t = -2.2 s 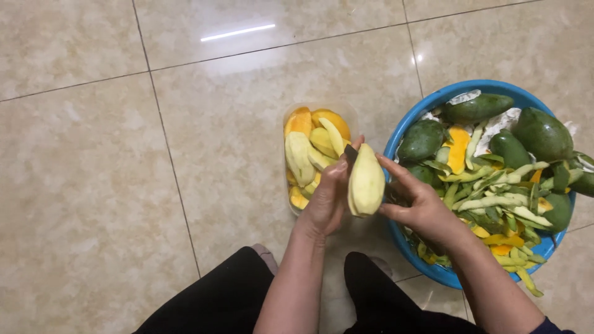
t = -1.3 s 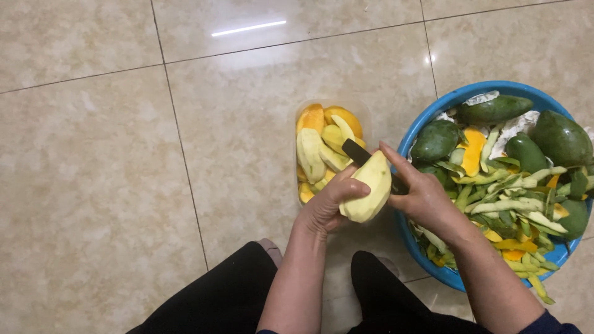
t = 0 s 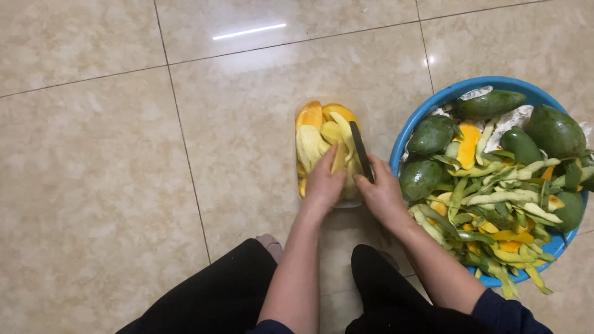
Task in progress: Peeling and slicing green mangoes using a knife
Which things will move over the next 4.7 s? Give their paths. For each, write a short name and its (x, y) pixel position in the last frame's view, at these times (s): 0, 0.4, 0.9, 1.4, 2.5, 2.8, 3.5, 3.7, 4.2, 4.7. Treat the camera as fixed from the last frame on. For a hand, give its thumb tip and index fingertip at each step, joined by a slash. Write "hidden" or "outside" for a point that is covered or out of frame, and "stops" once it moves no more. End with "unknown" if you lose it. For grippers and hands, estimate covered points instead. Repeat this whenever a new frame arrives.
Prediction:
knife with dark blade: (369, 178) (389, 208) (377, 223) (376, 217) (386, 197) (384, 204) (388, 202) (384, 200) (401, 189) (403, 189)
peeled yellow mango: (340, 165) (330, 160) (329, 155) (333, 157) (356, 170) (355, 175) (362, 185) (356, 187) (374, 189) (374, 194)
left hand: (347, 172)/(339, 144) (311, 145)/(316, 128) (307, 134)/(319, 119) (315, 134)/(322, 118) (332, 137)/(345, 126) (339, 142)/(356, 136) (351, 149)/(365, 150) (351, 151)/(365, 154) (357, 173)/(387, 151) (371, 195)/(389, 168)
right hand: (354, 180)/(365, 156) (379, 194)/(381, 152) (365, 238)/(368, 185) (365, 229)/(370, 182) (363, 216)/(370, 161) (365, 220)/(373, 156) (374, 222)/(372, 159) (368, 219)/(368, 168) (386, 206)/(402, 143) (389, 208)/(396, 155)

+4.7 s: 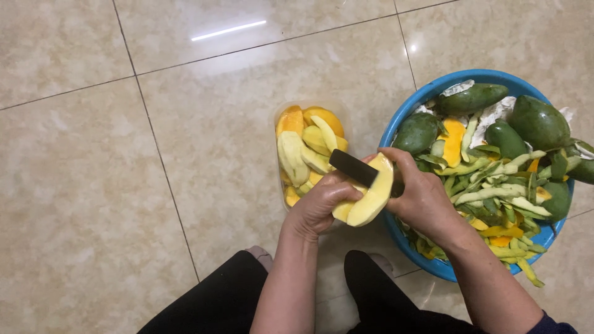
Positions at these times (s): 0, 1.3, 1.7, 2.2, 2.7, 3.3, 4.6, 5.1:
knife with dark blade: (392, 186) (361, 146) (319, 175) (428, 168) (399, 223) (376, 197) (353, 202) (340, 198)
peeled yellow mango: (362, 193) (287, 155) (254, 155) (317, 152) (364, 151) (338, 152) (296, 162) (283, 153)
left hand: (359, 194)/(376, 166) (289, 145)/(283, 135) (236, 147)/(242, 141) (301, 146)/(305, 131) (338, 141)/(342, 136) (319, 142)/(321, 137) (286, 149)/(286, 143) (265, 144)/(263, 135)
right hand: (378, 206)/(384, 151) (343, 160)/(349, 140) (302, 181)/(305, 157) (409, 171)/(422, 134) (385, 236)/(394, 187) (364, 210)/(368, 165) (340, 191)/(339, 164) (333, 172)/(326, 159)

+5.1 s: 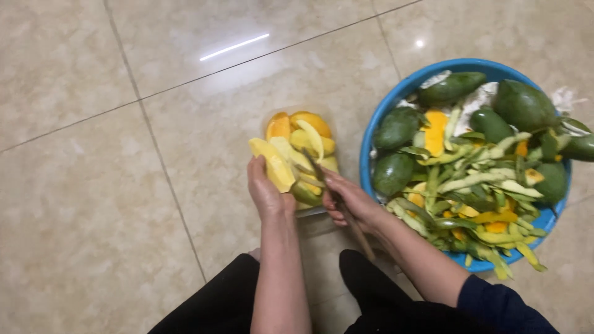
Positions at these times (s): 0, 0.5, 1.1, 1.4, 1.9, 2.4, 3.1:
knife with dark blade: (338, 201) (469, 183) (553, 231) (554, 241) (551, 235) (544, 233) (477, 242)
peeled yellow mango: (273, 164) (410, 152) (499, 163) stops
small dark green mango: (492, 126) (492, 126) (492, 126) (492, 126) (492, 126) (497, 146) (452, 107)
large green mango: (525, 106) (525, 106) (525, 106) (525, 106) (525, 106) (504, 118) (497, 122)
left hand: (259, 157)/(258, 148) (400, 148)/(388, 129) (416, 113)/(416, 87) (425, 95)/(424, 88) (442, 105)/(451, 84) (454, 162)/(468, 134) (420, 118)/(398, 105)
right hand: (327, 177)/(321, 165) (491, 165)/(458, 140) (568, 219)/(565, 192) (568, 230)/(565, 202) (562, 224)/(559, 195) (552, 223)/(549, 194) (463, 229)/(460, 203)

